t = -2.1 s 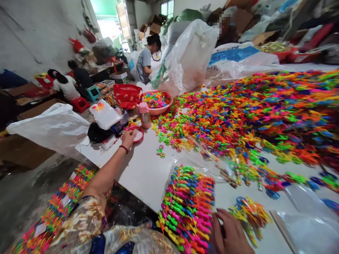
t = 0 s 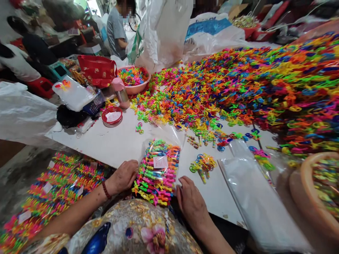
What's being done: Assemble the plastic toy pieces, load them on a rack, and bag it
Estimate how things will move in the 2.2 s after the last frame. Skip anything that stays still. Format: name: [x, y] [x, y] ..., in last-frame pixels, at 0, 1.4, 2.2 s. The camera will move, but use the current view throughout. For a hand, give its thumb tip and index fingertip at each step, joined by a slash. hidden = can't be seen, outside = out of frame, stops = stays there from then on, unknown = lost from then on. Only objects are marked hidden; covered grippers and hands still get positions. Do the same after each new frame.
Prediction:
clear bag of colorful toys on a rack: [158, 171] [151, 174] [159, 148]
small white paper label: [160, 162] [151, 164] [164, 135]
left hand: [135, 172]/[139, 169] [128, 202]/[127, 206] [144, 154]/[146, 159]
right hand: [178, 188]/[176, 179] [173, 217]/[174, 226] [171, 165]/[173, 154]

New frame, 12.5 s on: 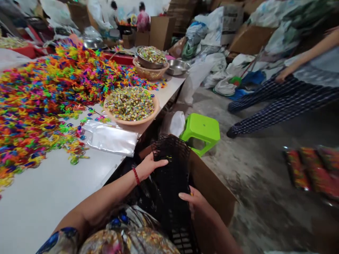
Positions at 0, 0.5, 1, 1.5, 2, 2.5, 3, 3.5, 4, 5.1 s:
stack of black plastic racks: [173, 180] [158, 179] [80, 160] [41, 204] [20, 221] [24, 225] outside outside outside outside
left hand: [169, 162]/[167, 155] [153, 163]/[153, 155] [74, 161]/[88, 153] [40, 201]/[53, 192] outside/[23, 206] outside/[6, 211] [1, 229]/outside outside [10, 218]/outside outside/[4, 205]
right hand: [180, 195]/[174, 188] [159, 198]/[158, 183] [153, 197]/[155, 184] unknown

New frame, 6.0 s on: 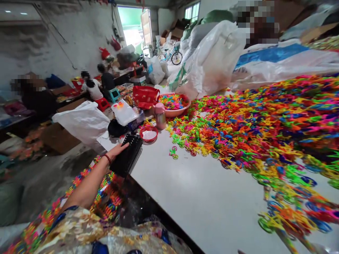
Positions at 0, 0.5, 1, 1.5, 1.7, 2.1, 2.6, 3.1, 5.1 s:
stack of black plastic racks: hidden hidden outside outside outside outside outside hidden [126, 145]

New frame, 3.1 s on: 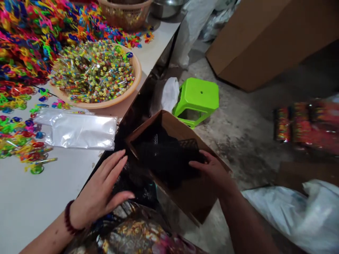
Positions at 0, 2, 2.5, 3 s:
stack of black plastic racks: [172, 159] hidden outside outside

